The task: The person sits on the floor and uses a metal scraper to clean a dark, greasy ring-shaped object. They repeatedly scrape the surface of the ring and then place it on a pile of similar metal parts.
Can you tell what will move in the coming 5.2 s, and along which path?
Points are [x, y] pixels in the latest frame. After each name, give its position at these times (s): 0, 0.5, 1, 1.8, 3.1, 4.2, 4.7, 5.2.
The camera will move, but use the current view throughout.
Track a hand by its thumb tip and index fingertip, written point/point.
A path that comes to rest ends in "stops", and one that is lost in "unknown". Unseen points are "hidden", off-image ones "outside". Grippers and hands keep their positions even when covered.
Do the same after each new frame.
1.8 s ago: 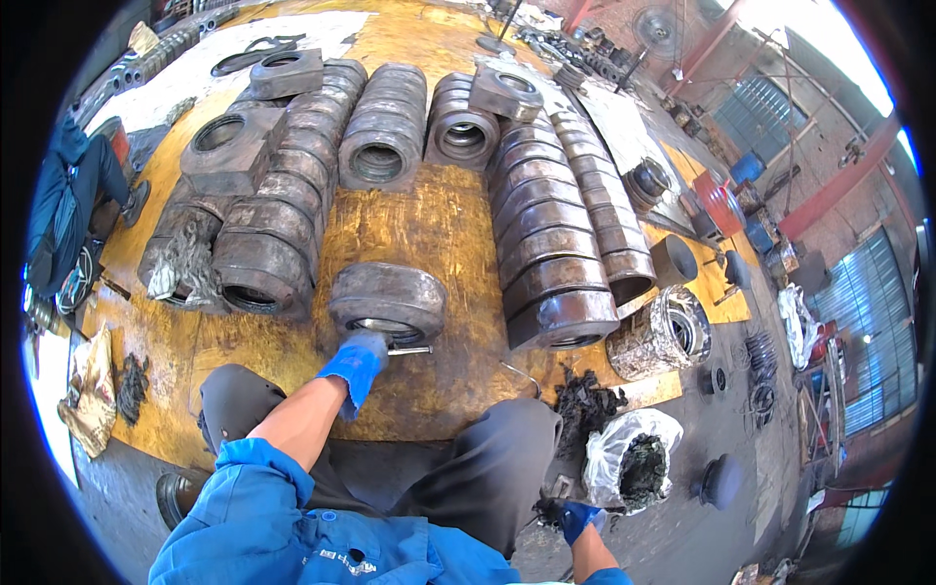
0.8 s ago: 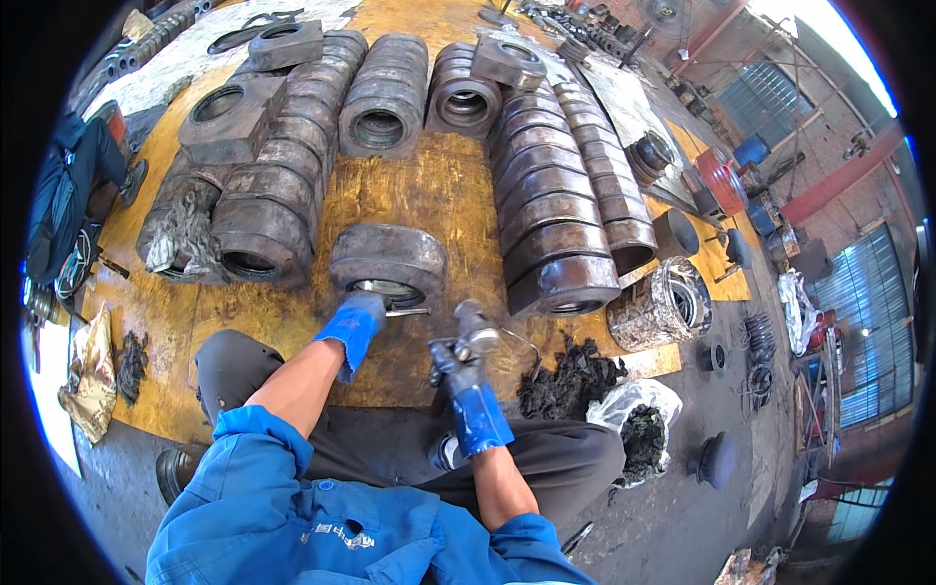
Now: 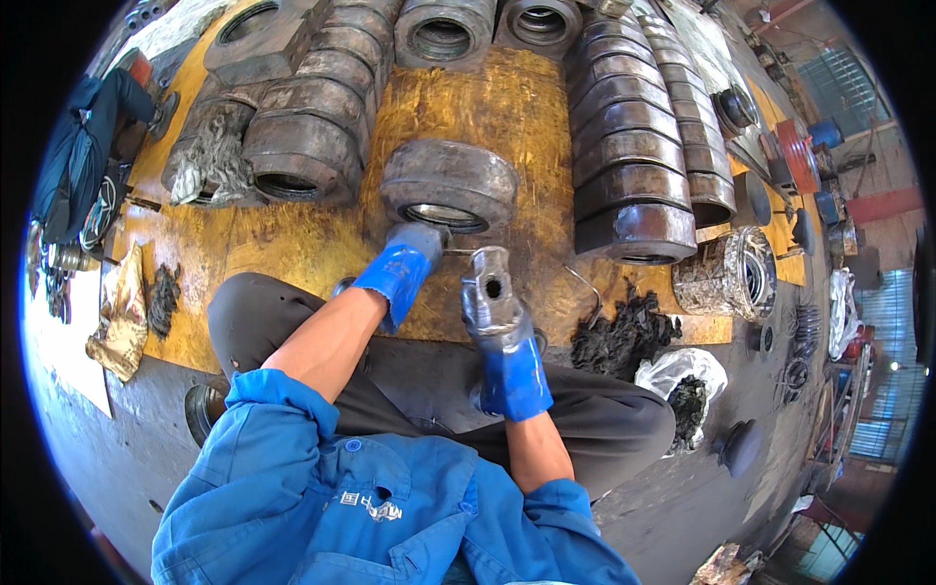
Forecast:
small steel sledgehammer: [491, 290] [470, 293] [458, 293] [463, 288] [452, 277] [461, 283] [534, 291] [559, 299]
left hand: [433, 246]/[437, 239] [432, 257]/[435, 252] [428, 259]/[434, 248] [433, 254]/[439, 246] [423, 251]/[425, 247] [412, 246]/[419, 240] [428, 244]/[435, 240] [440, 240]/[435, 239]
right hand: [468, 295]/[472, 287] [461, 299]/[462, 294] [454, 312]/[463, 305] [460, 304]/[463, 299] [450, 287]/[456, 278] [464, 300]/[468, 292] [517, 274]/[512, 279] [561, 325]/[563, 328]

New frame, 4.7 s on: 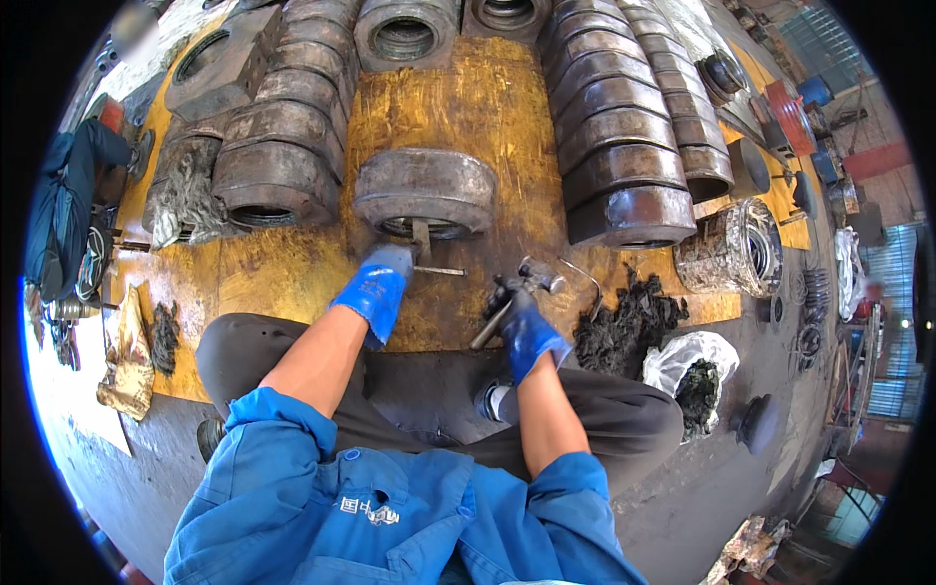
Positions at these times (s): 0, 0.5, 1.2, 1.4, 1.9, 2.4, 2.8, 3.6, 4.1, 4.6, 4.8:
dark greasy metal ring: hidden hidden hidden hidden [423, 161] [431, 169] [436, 155] outside outside outside outside
T-handled metal scraper: [423, 247] [425, 247] [423, 247] [423, 254] [427, 286] [439, 304] [435, 302] [481, 265] [610, 185] [441, 172] [466, 155]
small steel sledgehammer: [524, 290] [554, 291] [573, 295] stops
left hand: [407, 257]/[415, 251] [419, 251]/[415, 250] [417, 287]/[418, 271] [401, 288]/[403, 273] [355, 123]/[363, 123] [395, 164]/[394, 176] [400, 142]/[405, 150] [306, 1]/outside [320, 40]/[340, 16] [361, 64]/[390, 44] [393, 55]/[400, 44]
right hand: [503, 275]/[499, 281] [559, 318]/[561, 320] [438, 279]/[437, 273] [436, 288]/[436, 286] [420, 290]/[409, 287] [425, 290]/[416, 294] [426, 290]/[416, 289] [482, 292]/[473, 285] [628, 246]/[600, 222] [515, 244]/[457, 228] [532, 221]/[486, 249]

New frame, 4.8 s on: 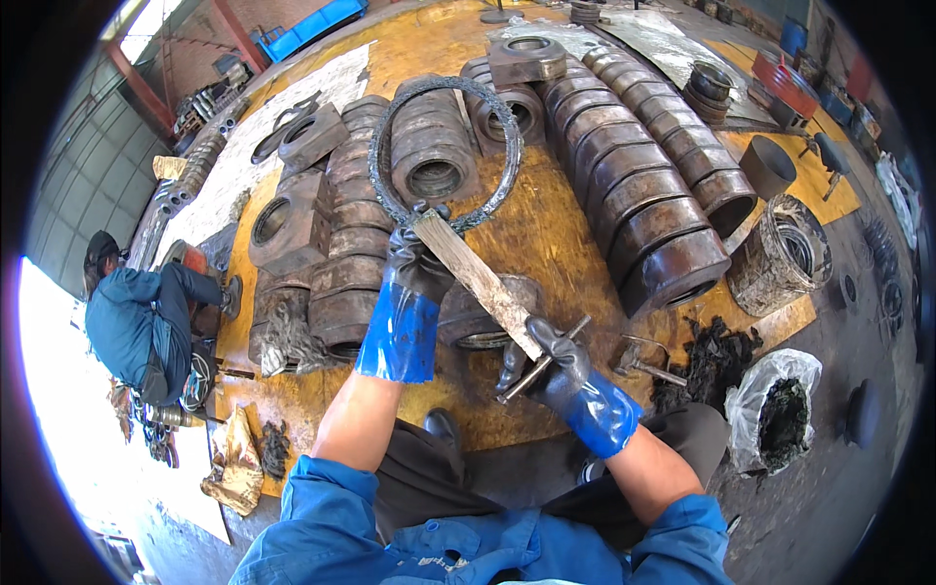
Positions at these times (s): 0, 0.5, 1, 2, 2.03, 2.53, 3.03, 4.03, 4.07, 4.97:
dark greasy metal ring: [445, 155] [446, 160] [431, 180] [463, 200] [461, 200] [473, 210] [483, 237] [490, 258] [490, 258] [498, 272]
T-handled metal scraper: [483, 285] [513, 282] [559, 244] [563, 267] [562, 268] [568, 277] [574, 280] [539, 283] [536, 285] [587, 277]
left hand: [417, 220]/[419, 208] [408, 226]/[415, 217] [390, 232]/[396, 222] [411, 246]/[413, 232] [412, 247]/[412, 232] [419, 254]/[419, 236] [431, 269]/[430, 256] [440, 285]/[444, 273] stops
right hand: [544, 319]/[513, 349] [580, 304]/[563, 314] [623, 289]/[606, 288] [614, 303]/[585, 299] [613, 304]/[584, 300] [618, 300]/[594, 305] [619, 298]/[593, 302] [574, 328]/[564, 329] [566, 334]/[560, 334] [644, 306]/[627, 316]

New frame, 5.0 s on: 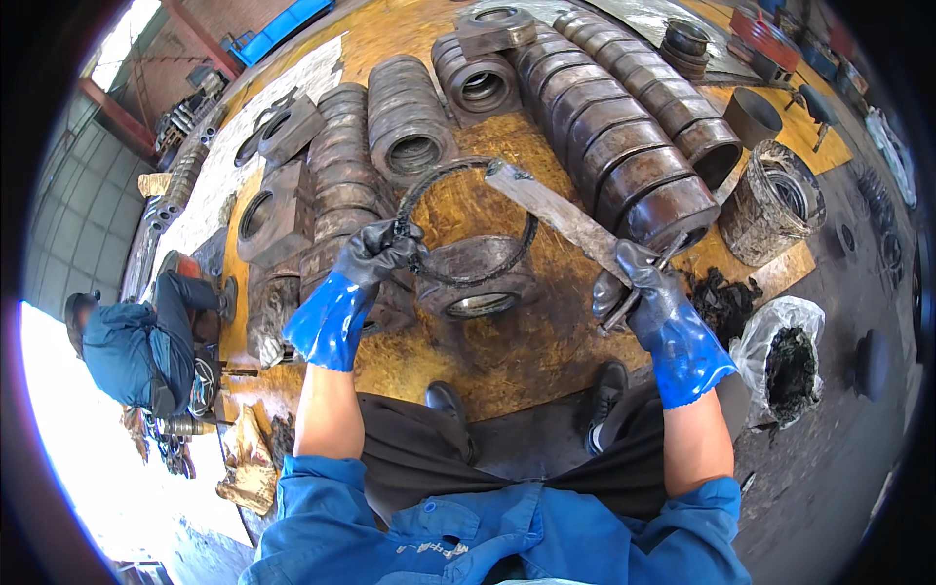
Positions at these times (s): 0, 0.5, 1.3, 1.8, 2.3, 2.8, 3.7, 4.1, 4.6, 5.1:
dark greasy metal ring: [467, 221] [476, 230] [486, 243] [451, 182] [438, 175] [468, 189] [414, 164] [449, 179] [456, 176] [407, 157]
T-handled metal scraper: [562, 221] [519, 243] [493, 256] [486, 271] [470, 273] [492, 226] [520, 267] [499, 280] [499, 283] [487, 273]
left hand: [411, 249]/[415, 234] [429, 257]/[432, 244] [439, 263]/[439, 249] [418, 228]/[417, 212] [415, 227]/[412, 208] [443, 237]/[441, 222] [373, 221]/[372, 208] [404, 225]/[406, 214] [402, 224]/[408, 211] [362, 217]/[366, 209]
right hand: [625, 245]/[609, 258] [598, 269]/[583, 279] [535, 284]/[525, 300] [552, 287]/[526, 305] [536, 291]/[503, 305] [559, 262]/[524, 272] [586, 276]/[569, 301] [566, 287]/[549, 312] [568, 290]/[547, 319] [566, 286]/[536, 309]

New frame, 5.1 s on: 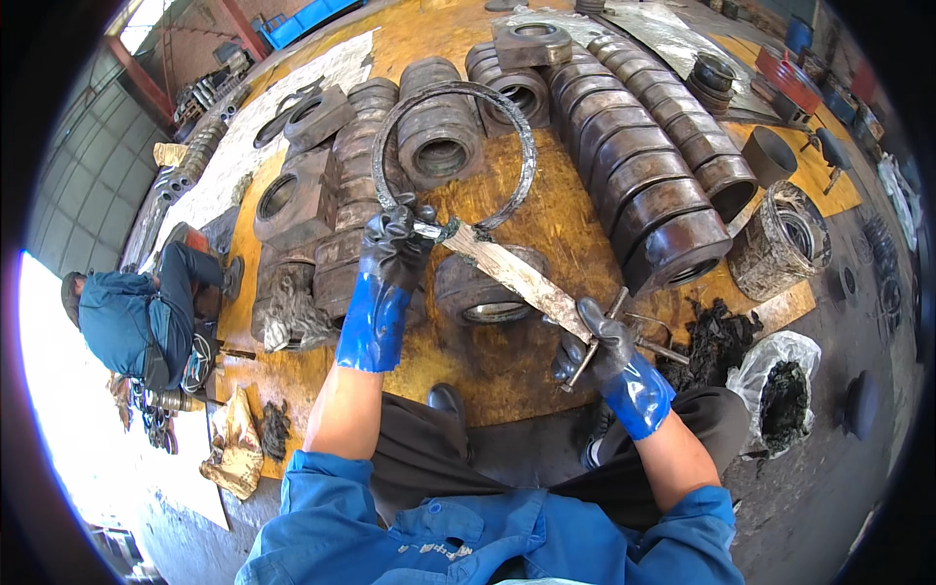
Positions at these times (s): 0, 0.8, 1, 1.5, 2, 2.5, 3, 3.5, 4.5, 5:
dark greasy metal ring: [453, 158] [415, 153] [413, 153] [454, 173] [484, 204] [447, 187] [438, 191] [452, 199] [485, 195] [422, 171]
T-handled metal scraper: [521, 279] [553, 259] [534, 275] [590, 242] [623, 224] [810, 328] [758, 418] [739, 478] [833, 305] [557, 246]
left hand: [401, 210]/[406, 203] [378, 216]/[380, 204] [375, 217]/[379, 203] [395, 220]/[403, 207] [424, 236]/[431, 219] [394, 224]/[395, 210] [394, 219]/[399, 207] [399, 220]/[405, 209] [437, 234]/[443, 217] [387, 222]/[389, 212]
right hand: [595, 300]/[564, 318] [607, 289]/[579, 299] [589, 299]/[556, 306] [641, 274]/[602, 279] [678, 262]/[632, 260] [816, 349]/[801, 342] [723, 471]/[733, 463] [732, 480]/[734, 477] [833, 349]/[818, 344] [621, 284]/[593, 283]

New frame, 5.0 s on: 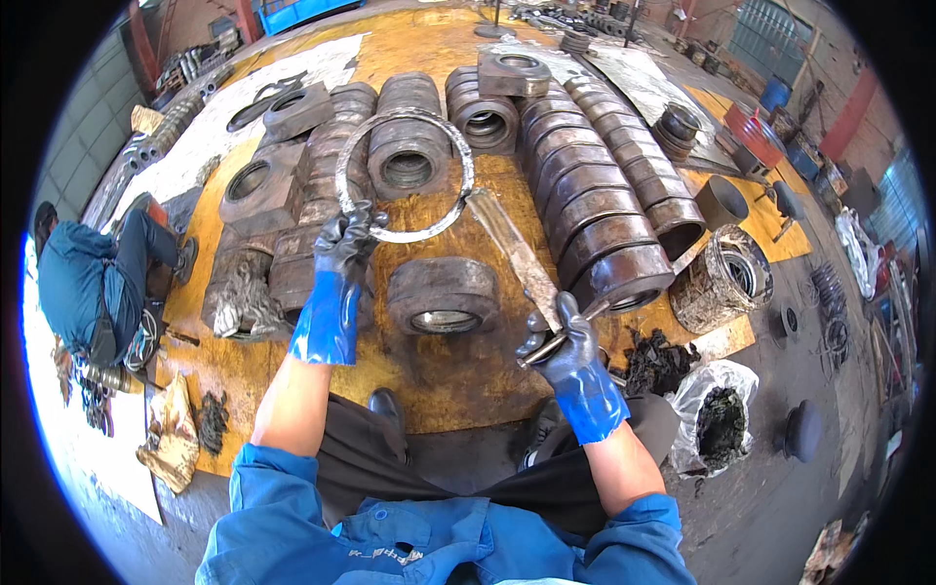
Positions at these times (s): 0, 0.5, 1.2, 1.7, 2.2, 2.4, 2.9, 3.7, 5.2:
dark greasy metal ring: [404, 174] [429, 188] [448, 236] [449, 245] [461, 258] [471, 267] [486, 240] [530, 222] [433, 221]
T-handled metal scraper: [516, 257] [531, 258] [536, 265] [516, 271] [548, 267] [514, 276] [562, 273] [543, 265] [508, 297]
left hand: [364, 216]/[366, 207] [380, 227]/[384, 216] [405, 265]/[406, 247] [406, 267]/[410, 254] [424, 275]/[427, 255] [430, 275]/[430, 257] [437, 264]/[438, 249] [441, 257]/[426, 227] [404, 234]/[418, 233]
right hand: [572, 296]/[546, 293] [575, 285]/[551, 287] [579, 286]/[555, 291] [543, 307]/[528, 318] [587, 290]/[562, 296] [564, 300]/[542, 310] [598, 292]/[572, 299] [567, 296]/[542, 291] [528, 309]/[518, 293]

